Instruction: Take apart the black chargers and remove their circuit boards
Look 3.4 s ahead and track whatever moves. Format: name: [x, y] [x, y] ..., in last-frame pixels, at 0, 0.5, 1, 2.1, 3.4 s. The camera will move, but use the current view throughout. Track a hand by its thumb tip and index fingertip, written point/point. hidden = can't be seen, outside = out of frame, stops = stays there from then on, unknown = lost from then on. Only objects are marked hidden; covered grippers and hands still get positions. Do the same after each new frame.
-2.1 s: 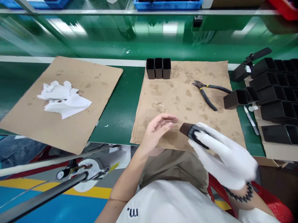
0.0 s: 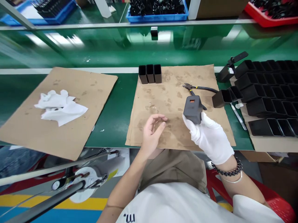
black USB charger: [193, 109] [181, 103] [171, 116] [173, 113] [192, 129]
left hand: [167, 121]/[164, 118] [164, 121]/[164, 118] [162, 122]/[164, 118] [169, 121]/[171, 108] [157, 123]/[155, 112]
right hand: [198, 111]/[184, 111] [195, 108]/[178, 107] [182, 121]/[181, 115] [178, 120]/[176, 114] [207, 110]/[192, 112]

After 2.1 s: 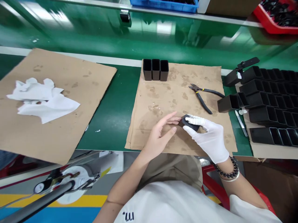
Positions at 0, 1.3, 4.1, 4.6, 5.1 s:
black USB charger: [189, 123] [220, 142] [147, 31] stops
black charger shell: [227, 103] [227, 103] [227, 103] [220, 105] [199, 80]
black charger shell: [241, 100] [241, 100] [241, 100] [233, 108] [212, 81]
left hand: [176, 127]/[178, 112] [164, 128]/[161, 115] unknown
right hand: [185, 126]/[184, 118] [227, 123]/[206, 121] [240, 107]/[225, 86] [227, 116]/[223, 97] [199, 93]/[201, 74]

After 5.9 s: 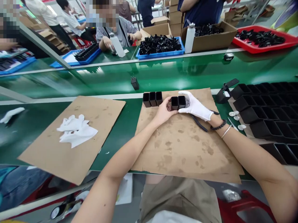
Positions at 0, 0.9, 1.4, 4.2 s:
black charger shell: [174, 103] [174, 103] [164, 107] [164, 107]
black charger shell: [182, 102] [185, 100] [180, 103] [182, 123]
left hand: [178, 111]/[174, 98] [174, 106]/[171, 110] [192, 121]/[189, 123] [192, 121]/[190, 112]
right hand: [177, 111]/[177, 93] [177, 108]/[181, 92] [173, 110]/[176, 93] [226, 145]/[215, 141]

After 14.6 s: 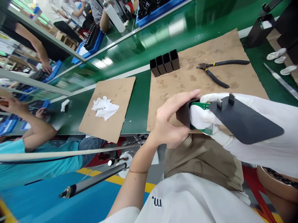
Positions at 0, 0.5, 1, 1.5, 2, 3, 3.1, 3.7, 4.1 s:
black charger shell: [187, 115] [190, 109] [196, 107] [198, 107] [198, 106] [196, 104] [196, 105] [199, 106] [193, 105]
circuit board with black plug cover: [203, 105] [197, 102] [201, 103] [199, 106] [199, 105] [197, 104] [197, 104] [199, 106] [195, 105]
left hand: [201, 125]/[201, 93] [204, 123]/[193, 93] [205, 114]/[200, 96] [202, 116]/[200, 99] [191, 114]/[184, 98] [190, 107]/[196, 95] [189, 106]/[196, 96] [187, 109]/[195, 98] [191, 108]/[196, 94]

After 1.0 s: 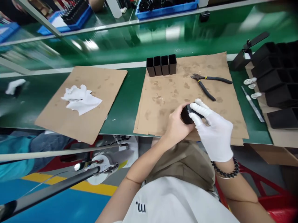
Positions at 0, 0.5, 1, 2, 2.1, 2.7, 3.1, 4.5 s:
black charger shell: [188, 115] [189, 115] [189, 114] [188, 112] [188, 112] [190, 114] [185, 112] [198, 107]
circuit board with black plug cover: [193, 111] [190, 113] [190, 113] [189, 111] [189, 111] [191, 114] [186, 112] hidden
left hand: [194, 121]/[192, 104] [191, 123]/[191, 107] [181, 120]/[177, 104] [182, 113]/[189, 103] [182, 113]/[189, 104] [179, 115]/[188, 106] [183, 115]/[189, 102] [170, 108]/[169, 102]
right hand: [192, 114]/[190, 103] [184, 120]/[188, 110] unknown

